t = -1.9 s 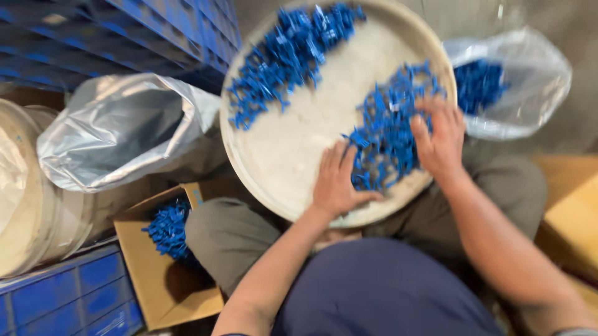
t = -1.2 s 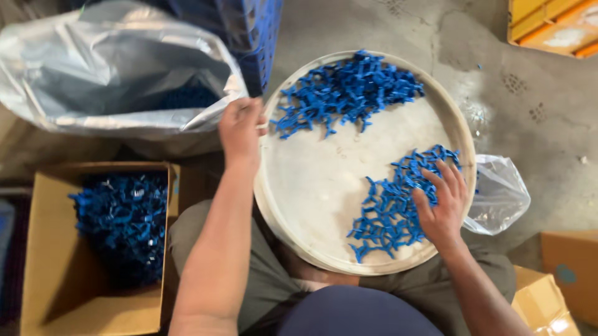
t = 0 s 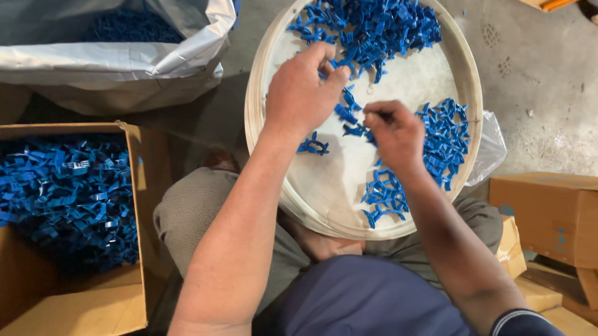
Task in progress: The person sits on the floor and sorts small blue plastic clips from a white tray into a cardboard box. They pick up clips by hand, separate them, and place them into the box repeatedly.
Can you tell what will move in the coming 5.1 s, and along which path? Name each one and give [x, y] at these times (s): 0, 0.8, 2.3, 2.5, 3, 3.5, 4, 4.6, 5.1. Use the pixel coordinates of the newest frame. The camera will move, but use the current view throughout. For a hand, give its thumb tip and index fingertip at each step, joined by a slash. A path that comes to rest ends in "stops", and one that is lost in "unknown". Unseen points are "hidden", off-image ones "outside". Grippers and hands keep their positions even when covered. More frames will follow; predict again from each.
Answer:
handful of blue plastic clips: [329, 69] [354, 112] [329, 91] [323, 91] [326, 91] [338, 103] [336, 103] [331, 95] hidden
small bunch of blue clips: hidden hidden hidden hidden hidden [379, 101] [388, 115] [377, 120] [408, 125]
blue plastic clip: hidden [378, 117] [357, 110] hidden hidden hidden hidden hidden hidden
left hand: [346, 72]/[331, 61] [371, 123]/[367, 114] [337, 70]/[330, 52] [335, 66]/[327, 54] [320, 37]/[335, 54] [358, 74]/[352, 89] [348, 58]/[350, 76] [316, 45]/[345, 61] [342, 70]/[344, 50]
right hand: [368, 118]/[369, 109] [377, 128]/[374, 111] [372, 117]/[363, 107] [364, 137]/[354, 126] [348, 106]/[356, 106] [381, 102]/[382, 98] [409, 110]/[391, 101] [408, 89]/[375, 99] [415, 105]/[407, 102]

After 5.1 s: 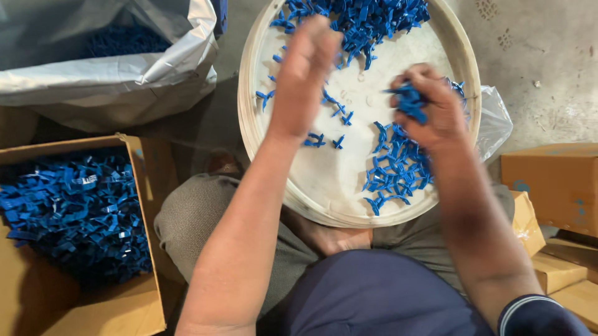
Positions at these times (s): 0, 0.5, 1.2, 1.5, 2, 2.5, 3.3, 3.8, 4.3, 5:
handful of blue plastic clips: hidden hidden [346, 84] [338, 88] [324, 97] [315, 96] [305, 80] [303, 81] [278, 72] [232, 55]
left hand: [328, 47]/[331, 25] [327, 38]/[319, 40] [354, 96]/[336, 100] [357, 91]/[335, 66] [322, 39]/[331, 61] [318, 44]/[323, 60] [304, 26]/[307, 45] [301, 28]/[305, 50] [347, 67]/[335, 78] [192, 9]/[215, 11]
right hand: [415, 78]/[407, 76] [352, 111]/[359, 98] [352, 106]/[356, 103] [358, 113]/[357, 101] [346, 97]/[350, 77] [342, 123]/[347, 119] [337, 137]/[337, 134] [321, 103]/[321, 96] [343, 97]/[348, 98] [358, 133]/[354, 118]

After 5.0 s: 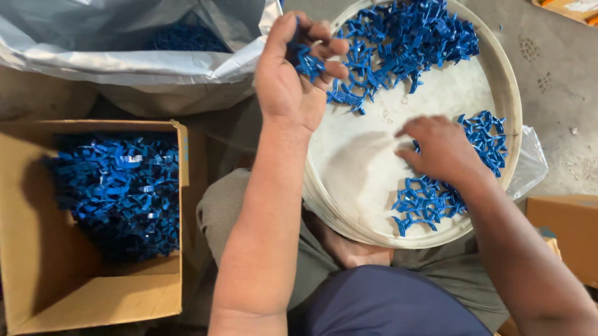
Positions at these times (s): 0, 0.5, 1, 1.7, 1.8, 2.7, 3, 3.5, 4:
handful of blue plastic clips: [306, 62] [327, 73] [397, 113] [390, 103] [393, 108] [357, 83] [350, 78] [351, 64] [336, 63]
small tangle of blue clips: hidden [357, 117] [429, 124] [411, 125] [411, 126] hidden hidden hidden hidden
left hand: [285, 19]/[302, 24] [333, 29]/[329, 26] [427, 111]/[418, 120] [413, 105]/[410, 109] [409, 113]/[406, 115] [368, 49]/[367, 44] [360, 39]/[358, 41] [383, 57]/[370, 66] [367, 49]/[365, 53]
right hand: [395, 153]/[394, 139] [351, 148]/[349, 140] [446, 120]/[436, 112] [421, 129]/[419, 116] [412, 126]/[411, 116] [363, 133]/[367, 116] [411, 141]/[419, 131] [382, 116]/[388, 112] [387, 141]/[397, 134]

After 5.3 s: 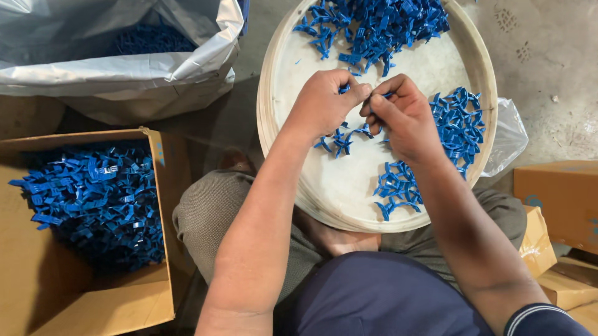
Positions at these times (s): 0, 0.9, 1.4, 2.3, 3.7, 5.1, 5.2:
handful of blue plastic clips: [344, 90] [316, 59] [312, 58] [307, 61] [310, 68] [303, 79] [306, 78]
left hand: [368, 88]/[354, 101] [347, 45]/[339, 53] [340, 46]/[334, 51] [340, 46]/[332, 53] [337, 56]/[332, 67] [312, 41]/[307, 39] [317, 45]/[309, 41]
right hand: [376, 97]/[379, 94] [343, 124]/[338, 108] [323, 136]/[323, 124] [334, 129]/[326, 125] [420, 112]/[399, 117] [392, 158]/[392, 145] [396, 119]/[399, 105]

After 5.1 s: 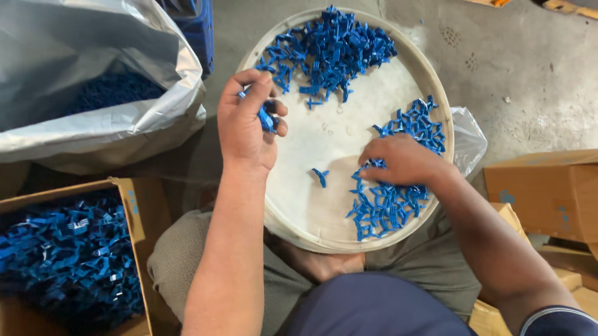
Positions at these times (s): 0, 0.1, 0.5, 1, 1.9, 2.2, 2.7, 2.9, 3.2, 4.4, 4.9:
left hand: [264, 80]/[260, 77] [270, 82]/[262, 79] [262, 88]/[254, 88] [263, 86]/[256, 87] [269, 83]/[263, 83] [271, 83]/[264, 84] [271, 82]/[263, 83] [273, 83]/[264, 84] [274, 82]/[267, 83] [279, 85]/[271, 85] [278, 86]/[271, 87]
right hand: [366, 172]/[364, 160] [363, 135]/[364, 121] [299, 163]/[295, 141] [333, 147]/[331, 135] [327, 144]/[329, 137] [322, 155]/[327, 147] [321, 166]/[318, 159] [333, 145]/[332, 141] [338, 128]/[336, 118] [333, 145]/[335, 143] [326, 156]/[331, 153]

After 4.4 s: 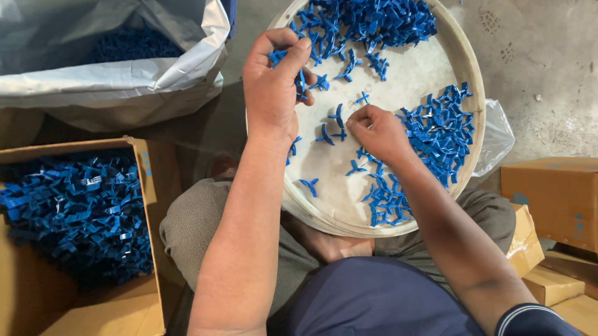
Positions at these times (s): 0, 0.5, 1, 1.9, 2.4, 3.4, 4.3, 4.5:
handful of blue plastic clips: [293, 71] [293, 75] [289, 77] [287, 83] [293, 78] [304, 82] [288, 75] [289, 74]
blue plastic clip: [363, 98] [363, 98] [363, 98] [363, 98] [362, 101] [338, 49] hidden hidden
left hand: [305, 45]/[296, 44] [304, 47]/[296, 47] [301, 49]/[293, 54] [296, 58]/[289, 58] [304, 49]/[296, 49] [279, 26]/[315, 50] [276, 30]/[285, 40] [276, 28]/[285, 40]
right hand: [348, 125]/[351, 123] [339, 135]/[346, 132] [352, 132]/[347, 128] [393, 139]/[393, 143] [367, 102]/[378, 96] [328, 63]/[327, 48] [333, 96]/[337, 87] [312, 91]/[318, 79]

